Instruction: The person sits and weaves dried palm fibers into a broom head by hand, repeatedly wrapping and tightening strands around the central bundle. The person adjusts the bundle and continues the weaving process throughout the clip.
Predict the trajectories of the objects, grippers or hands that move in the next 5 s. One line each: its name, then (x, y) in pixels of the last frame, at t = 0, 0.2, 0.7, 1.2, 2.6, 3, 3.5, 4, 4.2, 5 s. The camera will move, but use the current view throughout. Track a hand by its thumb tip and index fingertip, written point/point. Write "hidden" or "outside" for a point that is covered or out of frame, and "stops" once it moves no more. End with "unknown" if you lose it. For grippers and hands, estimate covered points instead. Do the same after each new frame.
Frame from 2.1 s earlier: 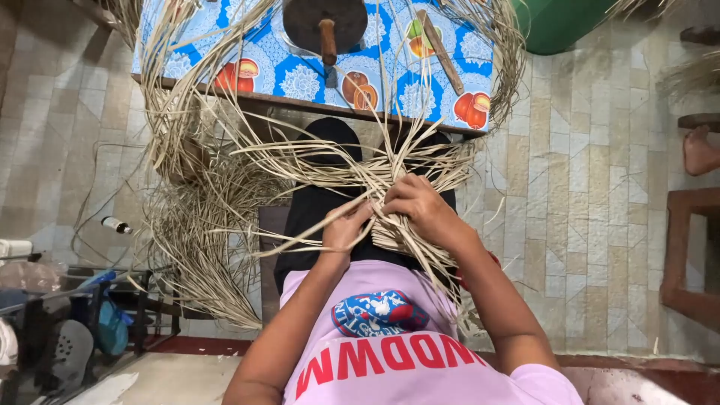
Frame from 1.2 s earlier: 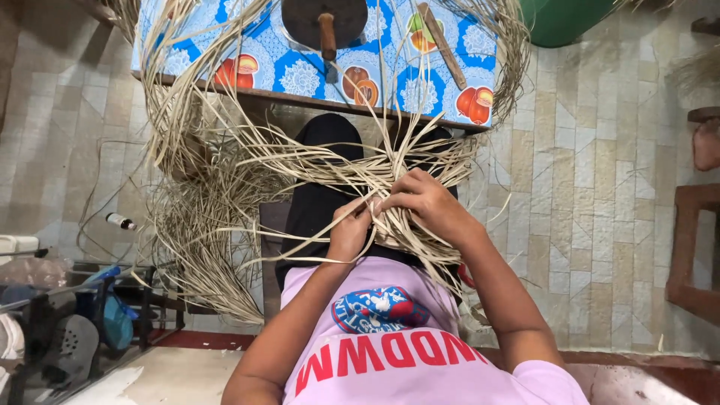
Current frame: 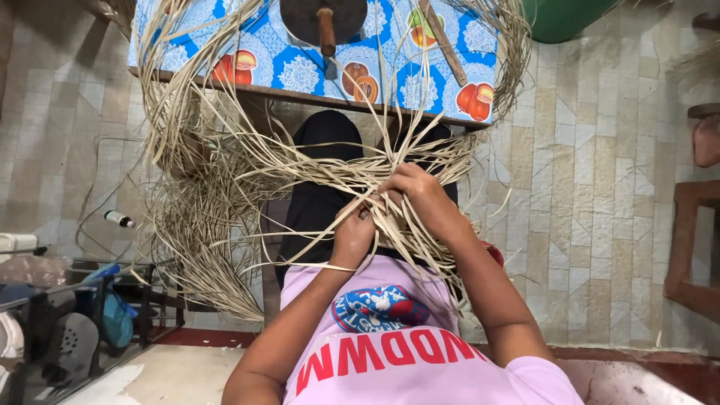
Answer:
left hand: (385, 201)/(383, 197) (382, 204)/(379, 194) (389, 204)/(390, 202) (373, 200)/(377, 196) (374, 204)/(376, 201) (381, 209)/(381, 203) (383, 208)/(383, 210) (383, 211)/(381, 209) (382, 209)/(382, 213) (384, 217)/(387, 207)
right hand: (387, 189)/(385, 194) (383, 191)/(383, 193) (385, 198)/(386, 195) (385, 199)/(385, 198) (391, 215)/(383, 218) (399, 212)/(387, 217) (373, 195)/(371, 197) (378, 190)/(373, 195) (377, 188)/(373, 193) (373, 198)/(383, 198)

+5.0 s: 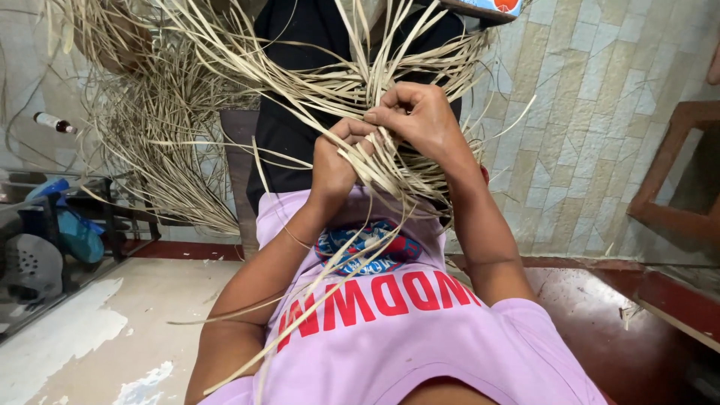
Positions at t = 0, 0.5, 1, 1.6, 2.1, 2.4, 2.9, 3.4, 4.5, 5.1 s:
woven dried palm fiber bundle: (380, 121) (380, 122) (385, 110) (400, 99) (395, 104) (390, 106) (386, 112) (378, 124) (382, 125) (382, 117)
left hand: (379, 141)/(382, 128) (366, 126)/(368, 127) (379, 118)/(373, 118) (406, 113)/(395, 100) (402, 106)/(399, 95) (375, 104)/(379, 99) (381, 80)/(382, 100) (255, 20)/(256, 24) (386, 132)/(377, 120) (381, 131)/(374, 127)
right hand: (366, 117)/(379, 117) (379, 151)/(388, 142) (359, 185)/(388, 124) (388, 134)/(404, 116) (503, 148)/(495, 100) (713, 237)/outside (539, 302)/(580, 256) (361, 173)/(385, 124) (384, 125)/(373, 116) (347, 156)/(356, 155)

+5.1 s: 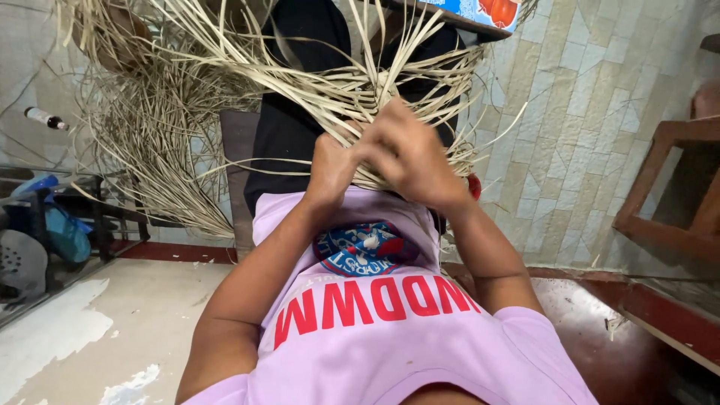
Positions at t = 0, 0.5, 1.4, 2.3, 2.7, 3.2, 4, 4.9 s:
woven dried palm fiber bundle: (384, 121) (384, 126) (391, 118) (391, 124) (396, 124) (398, 136) (382, 127) (388, 131)
left hand: (382, 135)/(375, 132) (382, 110)/(385, 123) (373, 150)/(355, 138) (359, 139)/(359, 140) (359, 140)/(358, 150) (356, 143)/(357, 153) (352, 152)/(356, 150) (351, 142)/(356, 133)
right hand: (349, 158)/(358, 158) (352, 191)/(389, 108) (361, 150)/(380, 118) (407, 130)/(401, 81) (454, 161)/(441, 150) (435, 136)/(440, 98) (350, 158)/(357, 147) (365, 161)/(360, 155)

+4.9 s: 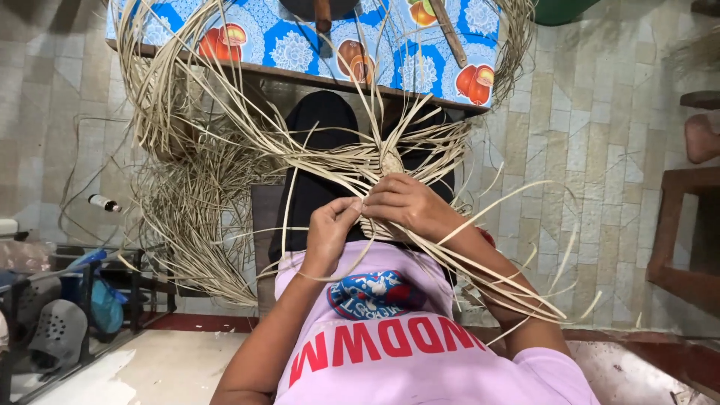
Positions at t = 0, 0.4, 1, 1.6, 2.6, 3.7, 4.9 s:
left hand: (358, 203)/(362, 196) (356, 205)/(358, 197) (361, 203)/(363, 209) (354, 201)/(356, 201) (361, 200)/(367, 196) (361, 197)/(367, 192) (363, 189)/(361, 176)
right hand: (367, 214)/(364, 211) (348, 203)/(357, 187) (356, 209)/(358, 196) (362, 213)/(364, 204) (365, 212)/(368, 208) (376, 198)/(379, 200) (368, 176)/(366, 169)

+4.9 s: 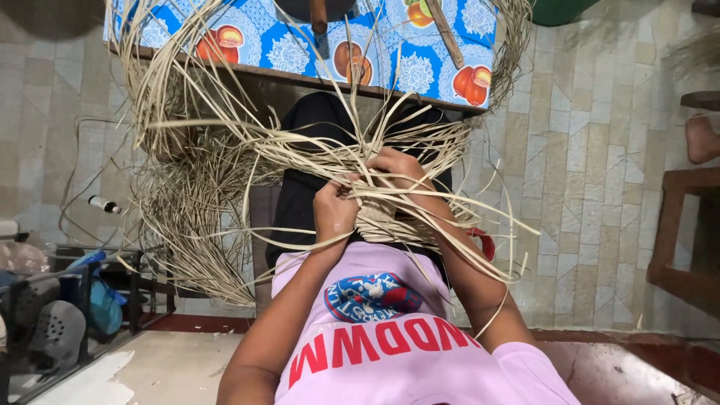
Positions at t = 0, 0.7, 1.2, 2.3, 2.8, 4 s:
woven dried palm fiber bundle: (375, 189) (375, 194) (378, 193) (379, 186) (384, 182) (402, 187)
left hand: (361, 189)/(359, 176) (366, 191)/(366, 188) (375, 183)/(370, 178) (377, 182)/(370, 177) (380, 183)/(377, 180) (387, 188)/(383, 177)
right hand: (366, 175)/(364, 168) (384, 188)/(380, 177) (373, 174)/(381, 173) (358, 249)/(372, 176) (354, 229)/(372, 193) (405, 201)/(417, 170)

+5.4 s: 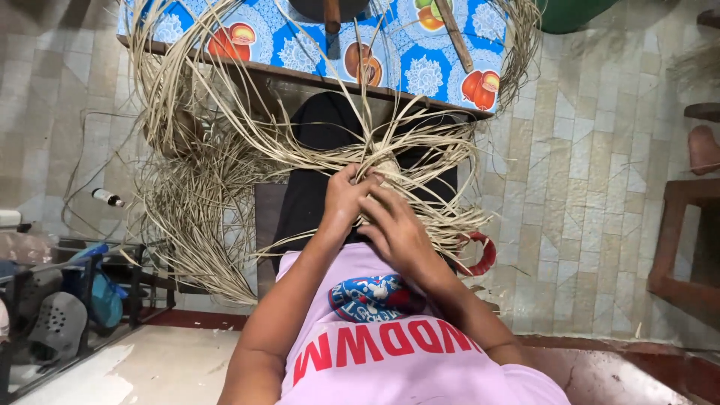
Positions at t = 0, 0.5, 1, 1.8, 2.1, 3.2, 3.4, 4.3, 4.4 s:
left hand: (378, 178)/(376, 174) (325, 140)/(324, 140) (188, 118)/(215, 121) (375, 175)/(375, 186) (372, 176)/(375, 188) (383, 194)/(377, 188) (382, 194)/(377, 185) (379, 191)/(378, 188) (381, 186)/(379, 187)
right hand: (360, 229)/(360, 199) (367, 216)/(387, 177) (370, 220)/(383, 194) (378, 201)/(385, 204) (385, 169)/(391, 173) (374, 215)/(382, 219) (390, 189)/(387, 193) (342, 248)/(348, 246) (331, 307)/(330, 309)

